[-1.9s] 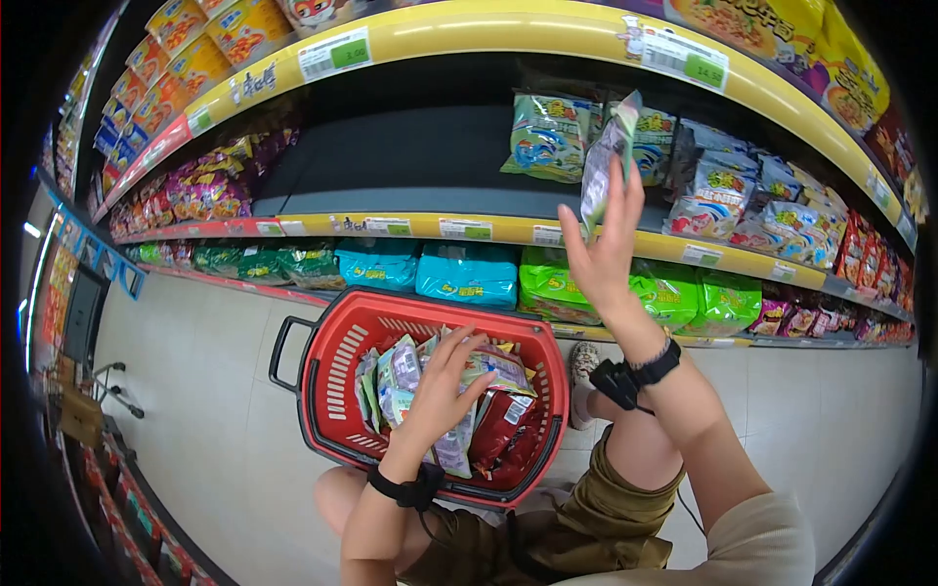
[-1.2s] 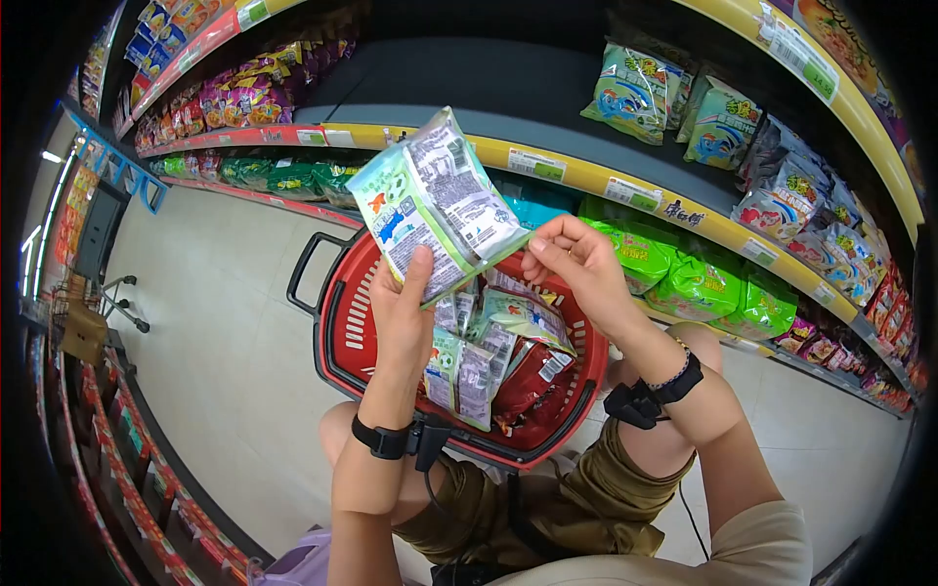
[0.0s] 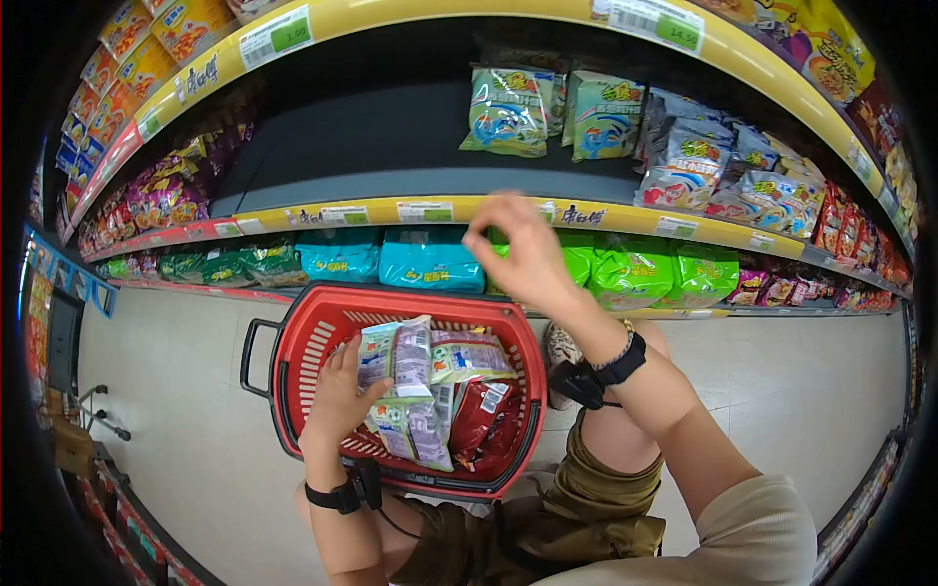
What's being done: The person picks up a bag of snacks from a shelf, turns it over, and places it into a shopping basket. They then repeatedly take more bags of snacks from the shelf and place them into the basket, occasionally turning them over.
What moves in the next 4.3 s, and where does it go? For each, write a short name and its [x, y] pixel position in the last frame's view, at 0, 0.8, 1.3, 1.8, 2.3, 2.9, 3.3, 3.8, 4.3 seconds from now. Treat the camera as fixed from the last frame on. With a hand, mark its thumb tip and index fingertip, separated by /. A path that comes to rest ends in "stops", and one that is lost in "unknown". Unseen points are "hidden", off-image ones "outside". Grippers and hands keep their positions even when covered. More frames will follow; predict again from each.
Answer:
light green snack bag: [604, 116] [478, 181] [344, 292] [357, 311] [361, 332] [387, 347] [380, 357] hidden hidden
light green snack bag: [507, 111] [507, 111] [507, 111] [507, 111] [507, 111] [507, 111] [361, 233] [325, 307] [340, 309]
left hand: [386, 382]/[358, 342] [415, 348]/[385, 299] [341, 323]/[330, 299] [339, 322]/[346, 309] [355, 343]/[304, 309] [416, 366]/[382, 320] [362, 342]/[336, 296] [321, 334]/[330, 310] [320, 336]/[335, 305]
right hand: [471, 245]/[484, 229] [509, 238]/[516, 180] [417, 317]/[421, 310] [421, 326]/[415, 318] [428, 359]/[438, 361] [521, 162]/[524, 157] [407, 344]/[388, 304] [411, 305]/[420, 294] [422, 317]/[423, 315]

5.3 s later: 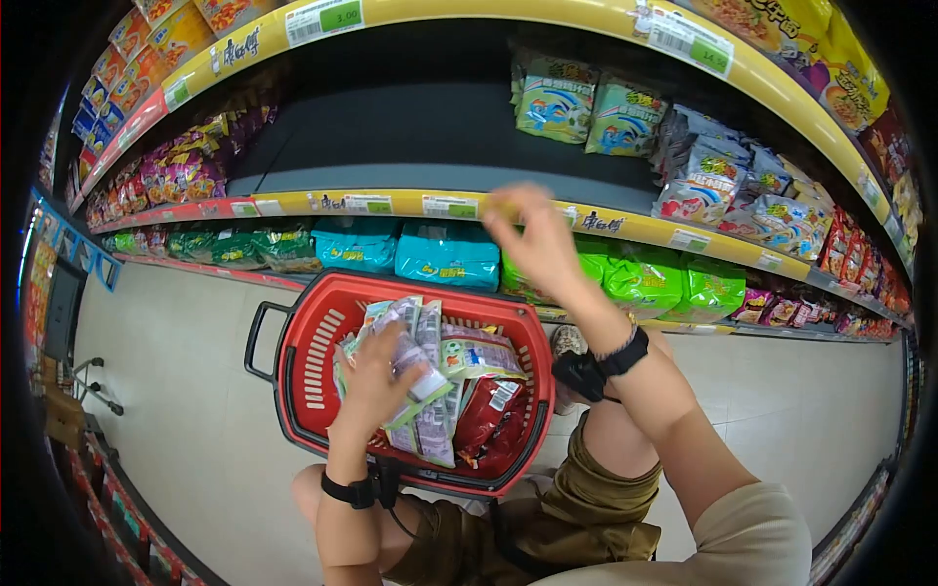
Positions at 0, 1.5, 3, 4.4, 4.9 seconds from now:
light green snack bag: [626, 119] [365, 288] [402, 345] hidden hidden
light green snack bag: [555, 103] [555, 103] [555, 103] [472, 287] [444, 310]
left hand: [417, 371]/[390, 317] [322, 309]/[339, 291] [409, 366]/[381, 336] [458, 338]/[439, 308] [409, 318]/[403, 306]
right hand: [493, 219]/[496, 211] [440, 304]/[438, 301] [524, 173]/[542, 143] [509, 289]/[475, 301] [527, 301]/[519, 317]

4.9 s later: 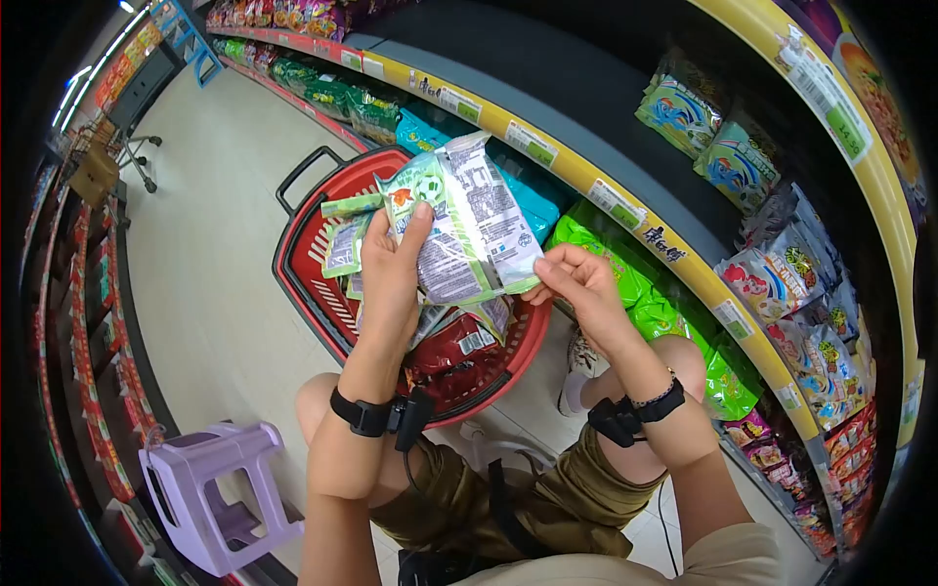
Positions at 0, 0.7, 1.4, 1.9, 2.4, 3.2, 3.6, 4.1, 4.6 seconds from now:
light green snack bag: [460, 220] [453, 225] [431, 264] [399, 260] hidden hidden hidden hidden hidden
light green snack bag: [737, 164] [737, 164] [737, 164] [751, 168] [466, 200] [452, 190] [437, 223] [446, 264] [432, 246]
left hand: [423, 207]/[427, 197] [401, 207]/[413, 194] [451, 287]/[411, 222] [499, 295]/[482, 231] [408, 211]/[442, 193] [411, 199]/[425, 188] [418, 230]/[378, 198] [477, 330]/[475, 272] [482, 307]/[475, 249]
right hand: [543, 261]/[528, 272] [542, 291]/[534, 284] [619, 187]/[639, 159] [679, 140]/[728, 136] [528, 220]/[523, 161] [523, 262]/[519, 242] [508, 270]/[504, 258] [622, 157]/[659, 134] [682, 124]/[733, 117]

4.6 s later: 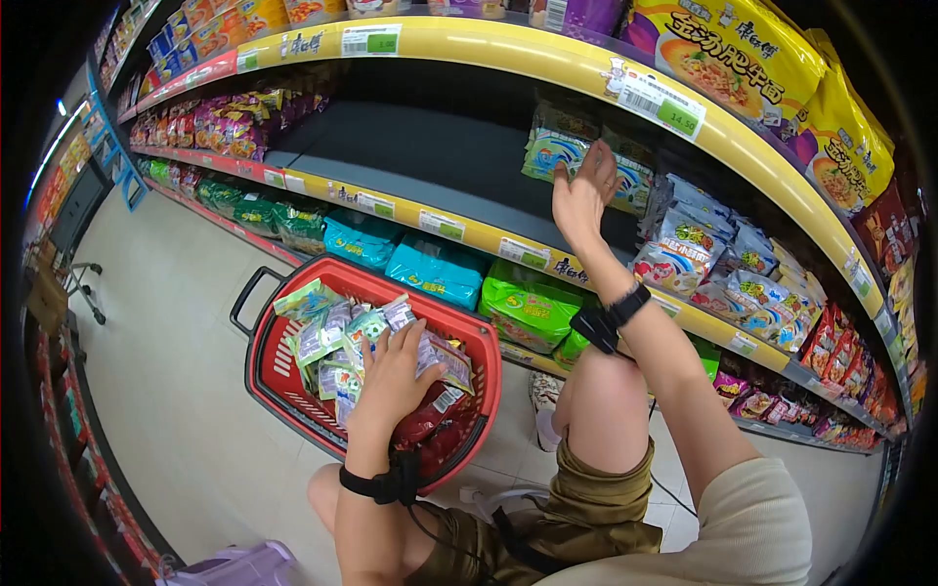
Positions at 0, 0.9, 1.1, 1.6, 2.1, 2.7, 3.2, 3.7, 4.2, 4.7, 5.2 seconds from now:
light green snack bag: [626, 176] [414, 242] [370, 275] [401, 278] [400, 279] [392, 348] [370, 338] [360, 345] stops
left hand: [439, 368]/[419, 323] [357, 291]/[399, 272] [354, 291]/[358, 278] [373, 289]/[381, 281] [369, 290]/[382, 282] [388, 366]/[354, 317] [364, 393]/[349, 343] [492, 356]/[485, 312] [504, 358]/[493, 317] [503, 356]/[496, 323] [504, 359]/[494, 325]
right hand: [557, 168]/[599, 145] [499, 238]/[462, 228] [446, 299]/[437, 282] [466, 314]/[464, 312] [468, 320]/[465, 314] [443, 386]/[434, 343] [408, 397]/[382, 348] [523, 160]/[556, 142] [562, 136]/[579, 104] [543, 94]/[554, 62] [542, 91]/[548, 61]

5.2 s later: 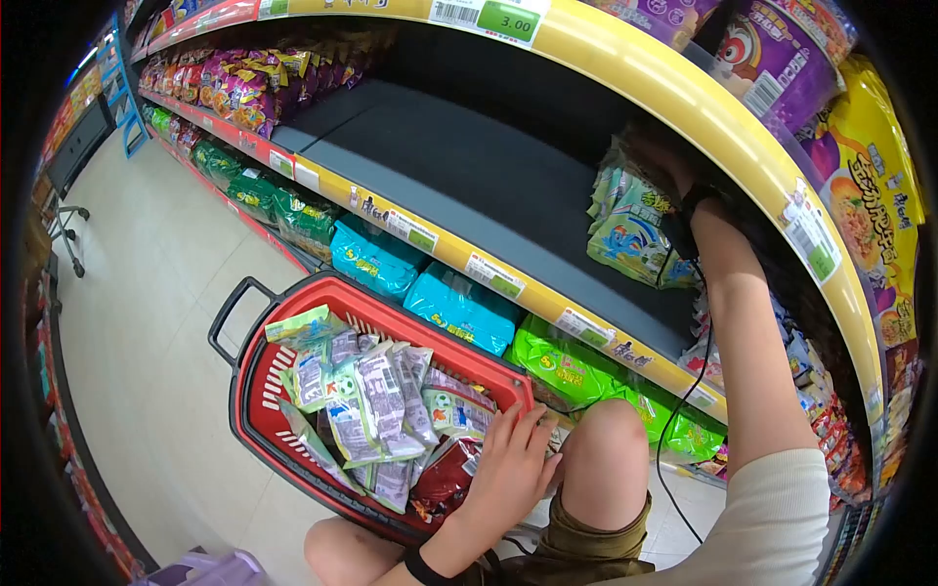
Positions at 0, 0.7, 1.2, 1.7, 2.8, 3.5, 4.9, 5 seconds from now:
bunch of light green snack bags: [638, 220] [636, 246] [642, 250] [633, 244] [616, 216] [440, 498] [466, 507] [466, 507]
light green snack bag: hidden hidden hidden hidden hidden [339, 367] [382, 414] [439, 418]
left hand: [555, 457]/[551, 420] [564, 462]/[566, 431] [562, 458]/[564, 425] [568, 166]/[526, 168] [535, 115]/[564, 126] [401, 478]/[287, 388] [411, 455]/[328, 423] [451, 463]/[381, 438]
right hand: [632, 132]/[643, 97] [628, 140]/[633, 125] [637, 307]/[668, 288] [619, 278]/[679, 265] [591, 283]/[679, 245] [464, 487]/[438, 453] [471, 437]/[464, 407] [476, 426]/[463, 399]

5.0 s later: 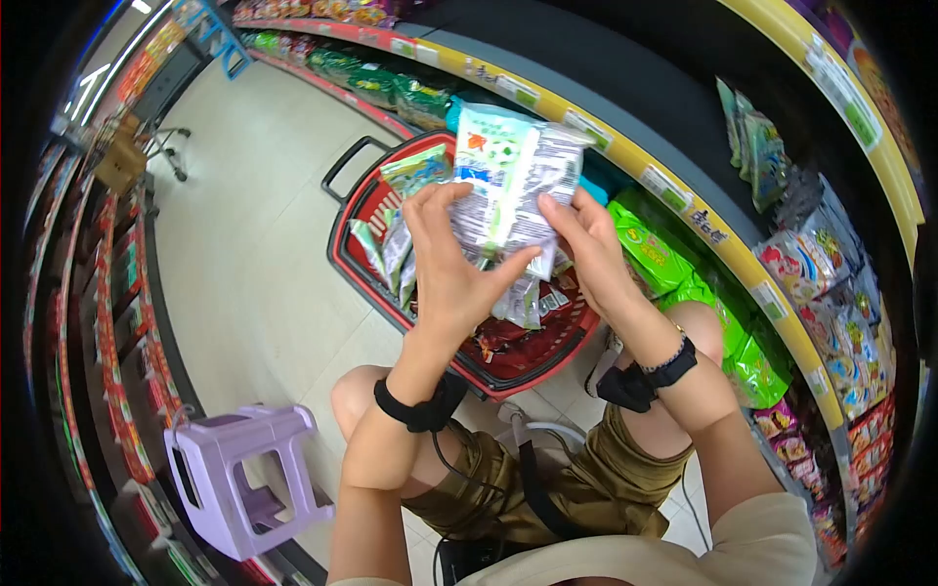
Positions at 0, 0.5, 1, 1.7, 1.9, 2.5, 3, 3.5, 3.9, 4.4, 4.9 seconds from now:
light green snack bag: [513, 188] [570, 186] [590, 183] [389, 183] [404, 220] [390, 222] [390, 222] [390, 222] [390, 222] hidden hidden
stack of light green snack bags: [755, 146] [755, 146] [755, 146] [755, 146] [755, 146] [755, 146] [763, 139] [633, 108] [520, 167] [508, 133] [545, 148]
left hand: [517, 245]/[460, 185] [528, 197]/[530, 185] [538, 194]/[544, 189] [404, 211]/[364, 177] [422, 240]/[392, 215] [572, 226]/[560, 179] [561, 214]/[543, 169] [521, 176]/[498, 143] [498, 199]/[499, 166] [488, 169]/[476, 150] [511, 168]/[511, 160]
right hand: [545, 203]/[538, 188] [609, 153]/[586, 152] [627, 154]/[605, 150] [501, 222]/[487, 195] [506, 227]/[496, 210] [707, 121]/[759, 100] [737, 110]/[739, 104] [652, 72]/[650, 44] [560, 126]/[555, 92] [578, 171]/[568, 136] [605, 181]/[594, 148]

